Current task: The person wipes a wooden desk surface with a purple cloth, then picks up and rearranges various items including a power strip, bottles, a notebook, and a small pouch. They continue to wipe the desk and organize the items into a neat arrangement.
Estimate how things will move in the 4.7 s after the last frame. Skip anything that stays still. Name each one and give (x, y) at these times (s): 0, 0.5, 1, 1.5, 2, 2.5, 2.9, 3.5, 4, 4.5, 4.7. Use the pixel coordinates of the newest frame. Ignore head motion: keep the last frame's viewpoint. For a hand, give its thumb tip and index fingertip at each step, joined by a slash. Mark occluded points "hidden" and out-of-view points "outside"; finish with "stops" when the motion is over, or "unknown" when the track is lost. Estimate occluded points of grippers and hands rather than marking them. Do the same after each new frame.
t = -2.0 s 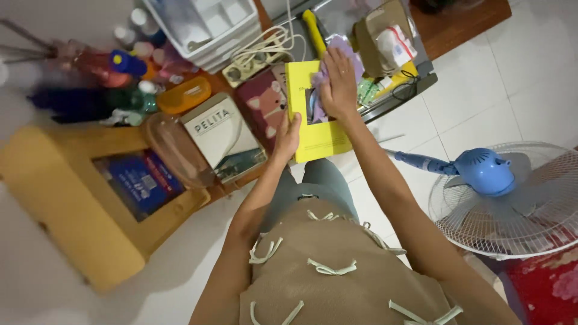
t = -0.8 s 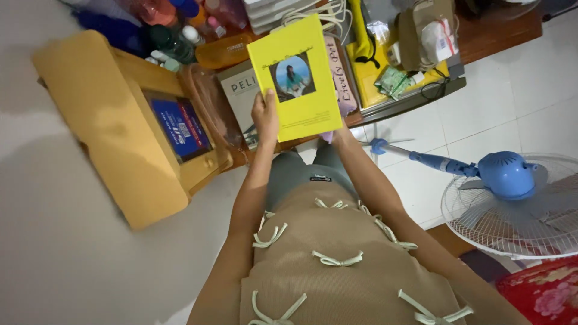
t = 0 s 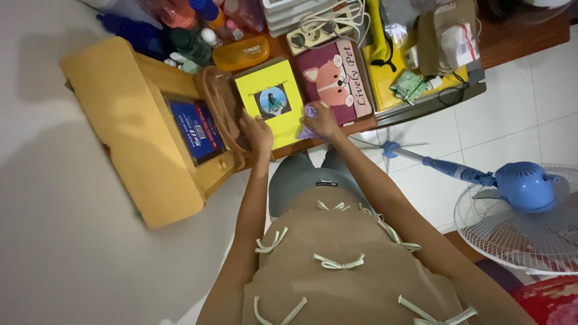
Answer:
purple cloth: (308, 124) (348, 117) (356, 119) (374, 130) (320, 137) (310, 144) (328, 139) (412, 123) (459, 84) (447, 87) (442, 85)
maroon Lively Pet fox case: (334, 83) (334, 79) (333, 85) (335, 117) (272, 111) (264, 112) (270, 111) (273, 115) stops
clear zip bag with white contents: (459, 45) (459, 45) (459, 45) (459, 45) (459, 45) (459, 45) (459, 45) (459, 45) (461, 42) (451, 44) (431, 43)
left hand: (259, 118)/(244, 108) (326, 103)/(306, 84) (321, 93)/(297, 92) (321, 107)/(310, 104) (260, 104)/(246, 100) (288, 118)/(266, 96) (310, 117)/(294, 90) (396, 102)/(396, 77) (426, 79)/(425, 62) (441, 69)/(424, 56) (448, 43)/(413, 41)
right hand: (297, 124)/(301, 107) (347, 94)/(350, 96) (343, 98)/(349, 92) (345, 117)/(342, 115) (297, 124)/(290, 98) (285, 127)/(292, 112) (321, 115)/(325, 109) (426, 96)/(432, 94) (468, 50)/(492, 37) (455, 60)/(466, 50) (449, 56)/(459, 39)

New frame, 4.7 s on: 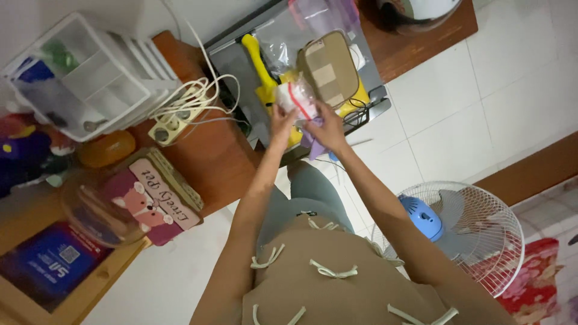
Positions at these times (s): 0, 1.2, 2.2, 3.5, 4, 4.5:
purple cloth: (314, 142) (190, 218) stops
clear zip bag with white contents: (297, 99) (149, 176) (136, 185) (132, 192) (131, 183) (126, 194)
left hand: (303, 108)/(280, 99) (123, 211)/(96, 196) (114, 210)/(101, 204) (89, 221)/(85, 212) (84, 210)/(80, 202) (84, 225)/(75, 220)
right hand: (305, 123)/(313, 101) (156, 191)/(153, 183) (134, 192)/(126, 185) (128, 193)/(124, 189) (251, 196)/(252, 194) (89, 286)/(73, 281)

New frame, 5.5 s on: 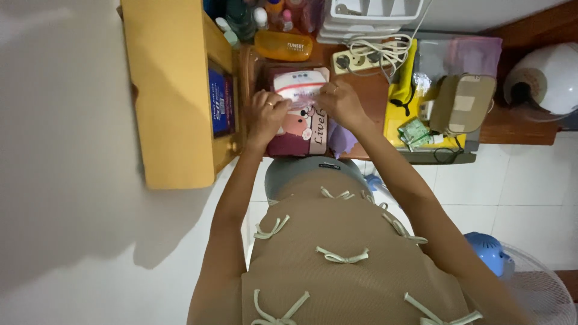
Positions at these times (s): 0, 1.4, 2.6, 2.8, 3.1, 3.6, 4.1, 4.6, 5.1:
clear zip bag with white contents: (299, 88) (300, 87) (306, 91) (298, 92) (254, 92) (245, 85) (246, 85) (247, 77) (247, 95)
translucent brown lid: (248, 90) (248, 90) (248, 90) (254, 91) (260, 93) (268, 94) (266, 89) (266, 87) (264, 98)
left hand: (289, 104)/(288, 103) (305, 104)/(300, 95) (302, 94)/(287, 78) (290, 104)/(283, 83) (258, 121)/(244, 113) (255, 109)/(253, 93) (274, 107)/(254, 88) (275, 87)/(255, 68) (330, 133)/(324, 104)
right hand: (316, 100)/(319, 99) (309, 97)/(312, 95) (310, 76)/(316, 72) (298, 72)/(305, 73) (265, 78)/(255, 71) (281, 114)/(265, 94) (262, 132)/(265, 84) (274, 139)/(270, 103) (330, 122)/(333, 101)

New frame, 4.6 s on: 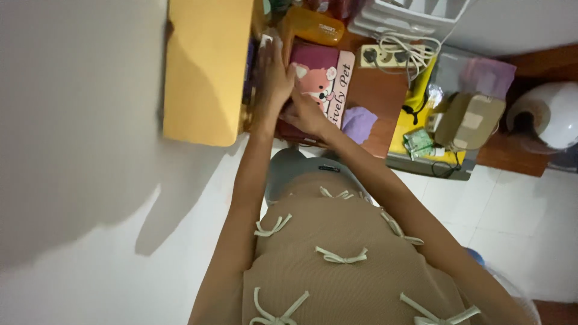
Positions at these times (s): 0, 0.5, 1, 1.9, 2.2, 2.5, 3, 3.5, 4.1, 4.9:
purple cloth: (359, 124) (359, 124) (365, 130) (409, 148) (399, 137) (385, 124) (374, 91) (375, 100) stops
clear zip bag with white contents: (267, 45) (263, 65) stops
green Milo sachet: (418, 143) (418, 143) (418, 143) (402, 146) (405, 143) (418, 134) (396, 105) (370, 100) (340, 89) (319, 95)
translucent brown lid: (285, 59) (280, 70) stops
left hand: (295, 61)/(278, 36) (339, 119)/(340, 89) (370, 143)/(380, 125) (430, 134)/(431, 130) (427, 124)/(427, 120) (415, 109)/(416, 103) (395, 84)/(386, 81) (363, 85)/(375, 93) (329, 77)/(348, 81) (334, 97)/(305, 77)
right hand: (284, 114)/(287, 75) (340, 110)/(349, 89) (366, 141)/(379, 116) (408, 148)/(411, 160) (408, 148)/(404, 151) (422, 141)/(423, 137) (408, 118)/(423, 96) (389, 93)/(399, 79) (334, 121)/(334, 100) (330, 93)/(338, 75)

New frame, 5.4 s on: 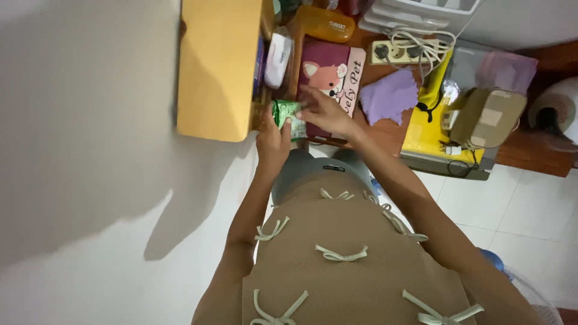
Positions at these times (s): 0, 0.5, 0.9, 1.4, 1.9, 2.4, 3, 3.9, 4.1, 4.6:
purple cloth: (389, 97) (389, 97) (389, 97) (389, 97) (389, 97) (389, 97) (383, 100) (482, 155) (483, 149) (470, 141)
green Milo sachet: (289, 119) (282, 113) stops
tan zippered pouch: (488, 118) (488, 118) (488, 118) (488, 118) (488, 118) (488, 118) (488, 118) (500, 119) (491, 118) (475, 120)
left hand: (287, 120)/(268, 101) (278, 133)/(266, 119) (271, 115)/(266, 111) (275, 105)/(271, 98) (279, 121)/(276, 99) (335, 110)/(336, 90) (388, 118)/(395, 111) (473, 130)/(466, 123) (470, 123)/(458, 122) (460, 113)/(448, 112)
right hand: (295, 112)/(299, 86) (257, 115)/(254, 104) (287, 110)/(283, 98) (296, 120)/(289, 102) (271, 88)/(279, 65) (342, 72)/(346, 53) (436, 146)/(444, 136) (516, 143)/(512, 147) (518, 129)/(509, 134) (494, 135)/(493, 136)

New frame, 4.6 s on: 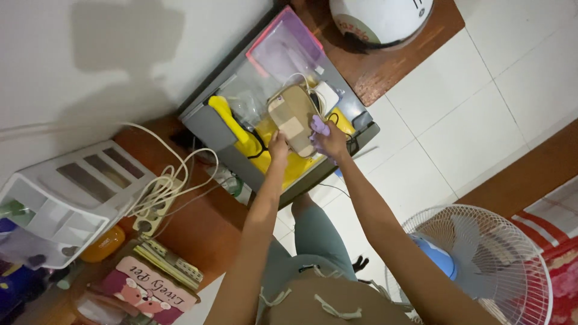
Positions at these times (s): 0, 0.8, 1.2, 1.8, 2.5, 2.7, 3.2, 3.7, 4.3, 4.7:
purple cloth: (319, 131) (300, 179) (248, 242) (225, 268) (209, 300) (229, 273) (219, 282) (234, 255) (234, 262) (231, 272)
tan zippered pouch: (296, 120) (276, 157) (221, 224) (183, 251) (176, 269) (183, 257) (185, 254) (180, 264) (183, 258) (179, 265)
small pink packet: hidden hidden hidden hidden (161, 298) (161, 298) (159, 299) (173, 273) (156, 290) (165, 279)
left hand: (279, 129)/(277, 130) (256, 172)/(259, 167) (203, 246)/(207, 240) (188, 281)/(158, 273) (149, 311)/(128, 307) (159, 308)/(137, 305) (162, 296)/(141, 288) (159, 306)/(141, 297) (166, 292)/(140, 286) (169, 296)/(134, 294)
right hand: (312, 135)/(318, 126) (295, 184)/(298, 168) (242, 253)/(239, 237) (216, 286)/(209, 268) (182, 317)/(198, 307) (198, 285)/(206, 268) (192, 294)/(204, 284) (204, 270)/(209, 264) (205, 273)/(189, 258) (196, 283)/(208, 272)

